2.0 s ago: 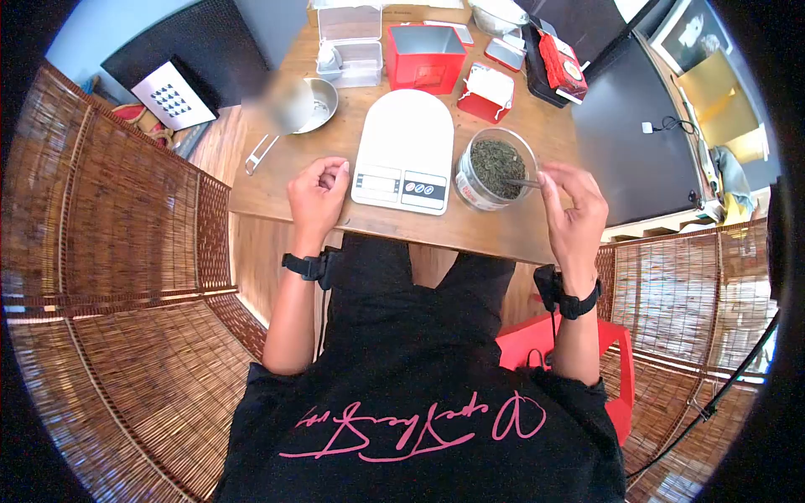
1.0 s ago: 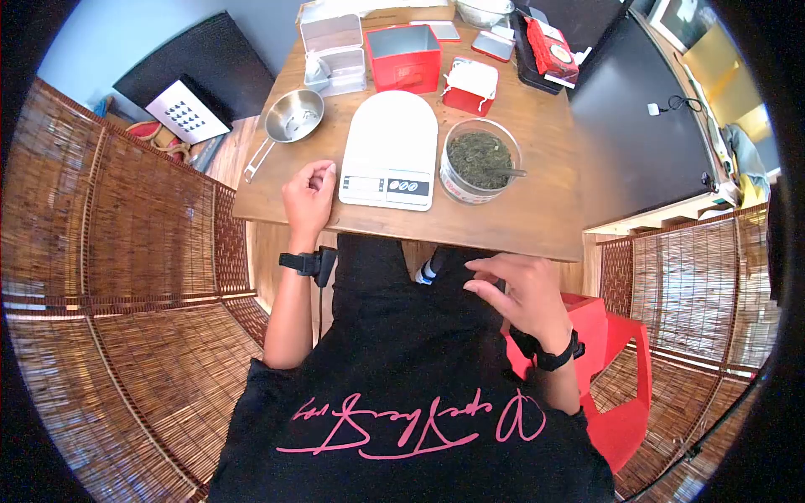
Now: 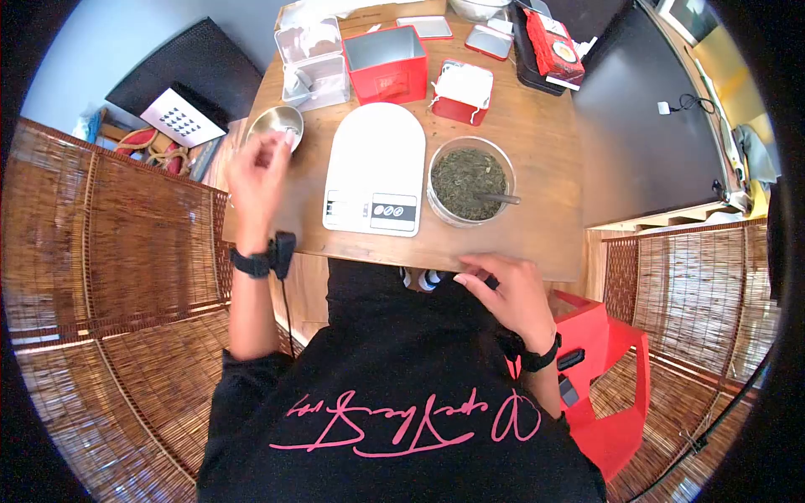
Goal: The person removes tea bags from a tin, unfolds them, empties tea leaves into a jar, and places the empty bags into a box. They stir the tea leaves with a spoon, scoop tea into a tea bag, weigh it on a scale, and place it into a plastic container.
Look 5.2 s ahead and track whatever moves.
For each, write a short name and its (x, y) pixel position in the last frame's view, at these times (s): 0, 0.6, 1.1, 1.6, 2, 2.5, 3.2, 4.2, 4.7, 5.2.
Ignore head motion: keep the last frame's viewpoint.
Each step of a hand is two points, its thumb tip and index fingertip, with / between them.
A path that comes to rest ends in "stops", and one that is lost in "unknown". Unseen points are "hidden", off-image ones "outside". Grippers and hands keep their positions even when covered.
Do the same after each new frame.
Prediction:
white drawstring tea bag: (296, 88) (299, 80) (297, 80) (360, 153) (428, 242) (436, 244) (430, 249) (429, 259) (424, 266) (421, 272)
left hand: (287, 139)/(283, 137) (296, 83)/(287, 77) (288, 79)/(286, 77) (340, 149)/(338, 145) (411, 241)/(409, 233) (419, 240)/(418, 234) (418, 239)/(416, 234) (422, 250)/(421, 247) (421, 254)/(420, 251) (421, 258)/(418, 254)
right hand: (463, 279)/(467, 261) (476, 282)/(482, 265) (475, 284)/(481, 267) (457, 279)/(463, 261) (429, 253)/(432, 224) (432, 255)/(445, 232) (446, 252)/(450, 244) (441, 265)/(445, 254) (437, 272)/(437, 261) (435, 283)/(440, 274)

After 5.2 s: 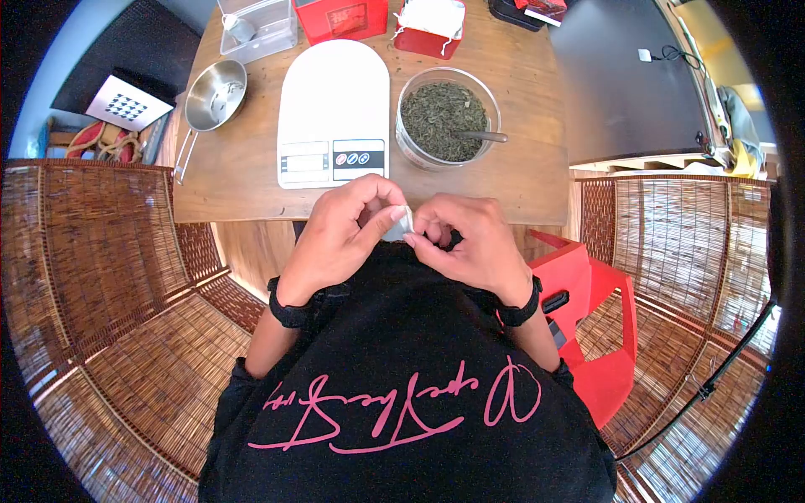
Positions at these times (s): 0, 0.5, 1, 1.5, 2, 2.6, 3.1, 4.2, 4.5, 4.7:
white drawstring tea bag: (399, 226) (400, 229) (406, 227) (412, 230) (413, 244) (409, 244) (407, 242) (411, 195) (404, 189) (392, 177)
left hand: (398, 210)/(393, 206) (398, 211)/(392, 208) (408, 249)/(409, 213) (412, 253)/(409, 222) (411, 267)/(411, 240) (409, 267)/(409, 240) (412, 263)/(411, 239) (416, 217)/(409, 191) (410, 212)/(402, 188) (399, 200)/(389, 175)
right hand: (417, 239)/(422, 228) (418, 241)/(427, 230) (429, 234)/(444, 229) (447, 224)/(441, 217) (449, 240)/(444, 229) (445, 252)/(435, 227) (440, 250)/(433, 232) (450, 182)/(452, 169) (470, 145)/(474, 136) (470, 134)/(474, 123)

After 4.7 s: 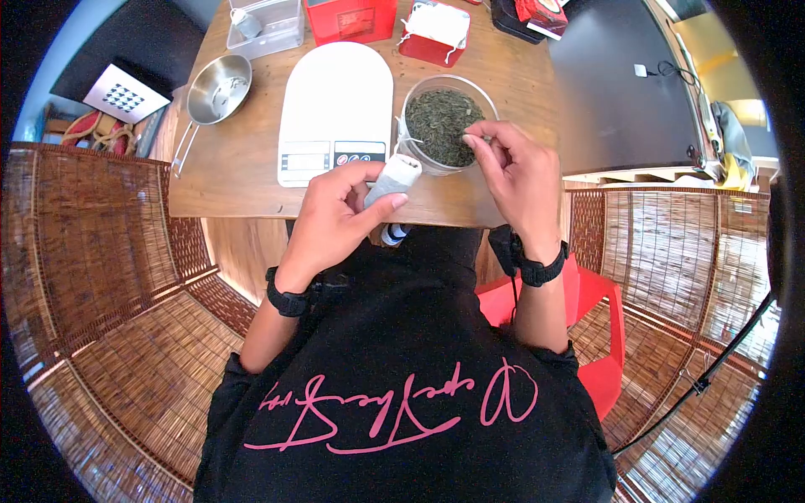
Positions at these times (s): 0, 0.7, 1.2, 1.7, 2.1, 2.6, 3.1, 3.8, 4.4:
white drawstring tea bag: (394, 180) (413, 158) (436, 153) (490, 128) (499, 120) (487, 120) (472, 122) (472, 125) (476, 119)
left hand: (399, 202)/(390, 178) (414, 177)/(405, 141) (433, 170)/(427, 137) (400, 167)/(400, 141) (385, 169)/(384, 151) (403, 164)/(404, 142) (458, 119)/(463, 97) (464, 114)/(465, 99) (462, 110)/(467, 94)
right hand: (472, 141)/(476, 130) (459, 175)/(462, 137) (440, 201)/(442, 150) (504, 149)/(498, 119) (534, 127)/(507, 120) (518, 125)/(503, 114) (489, 125)/(486, 112) (491, 127)/(495, 112) (493, 128)/(499, 112)

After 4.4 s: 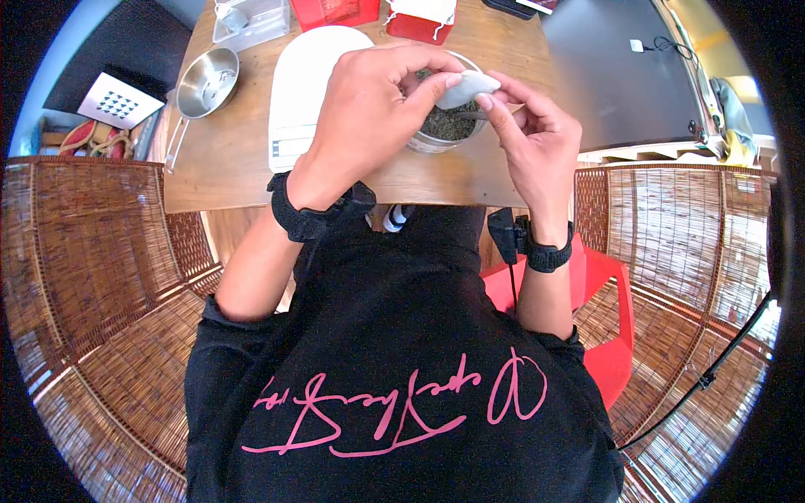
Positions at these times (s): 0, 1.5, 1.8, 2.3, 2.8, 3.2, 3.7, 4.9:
left hand: (450, 79)/(454, 63) (441, 87)/(441, 75) (440, 84)/(442, 73) (445, 73)/(447, 59) (444, 76)/(447, 64) (439, 81)/(441, 69) (447, 96)/(433, 86) (446, 87)/(447, 74)

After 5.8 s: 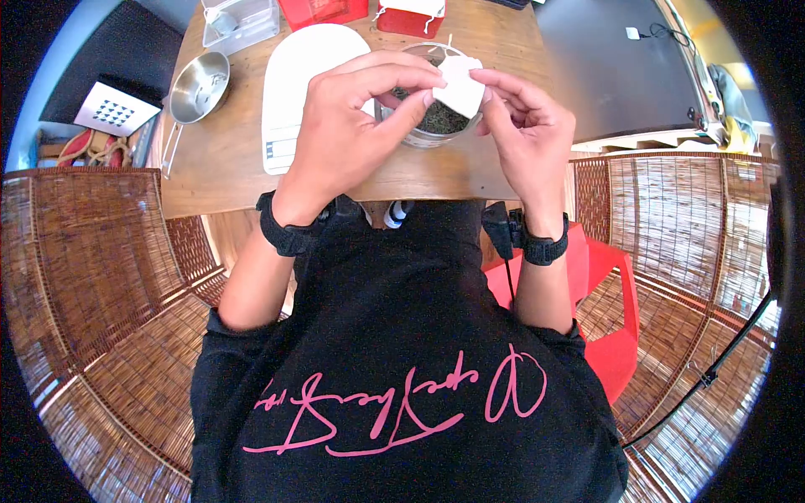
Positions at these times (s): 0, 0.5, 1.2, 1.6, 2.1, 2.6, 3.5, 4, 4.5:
white drawstring tea bag: (459, 86) (436, 98) (433, 115) (483, 49) outside outside (401, 0) (409, 1) (409, 1)
left hand: (427, 95)/(439, 80) (418, 90)/(417, 80) (414, 113)/(411, 108) (332, 137)/(330, 130) (256, 142)/(253, 145) (254, 140)/(250, 148) (254, 142)/(251, 148) (258, 142)/(255, 149) (246, 141)/(254, 161)
right hand: (482, 92)/(471, 73) (464, 105)/(453, 87) (455, 108)/(455, 95) (505, 33)/(507, 28) outside (418, 3)/(423, 5) (398, 8)/(413, 15) outside (619, 183)/(605, 207)

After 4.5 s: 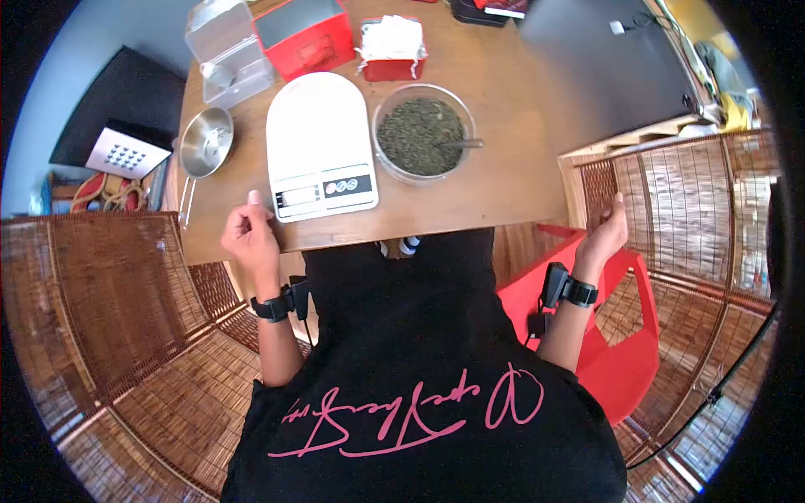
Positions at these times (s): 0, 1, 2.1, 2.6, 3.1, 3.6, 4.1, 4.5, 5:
metal spoon: (460, 143) (428, 127) (468, 117) (423, 134) (454, 104) (443, 131) (462, 133) (462, 121) (427, 136)
right hand: (618, 190)/(606, 218) (456, 117)/(469, 114) (497, 104)/(513, 106) (449, 122)/(466, 119) (470, 96)/(490, 98) (464, 122)/(481, 120) (483, 113)/(501, 115) (485, 103)/(502, 106) (446, 123)/(464, 123)

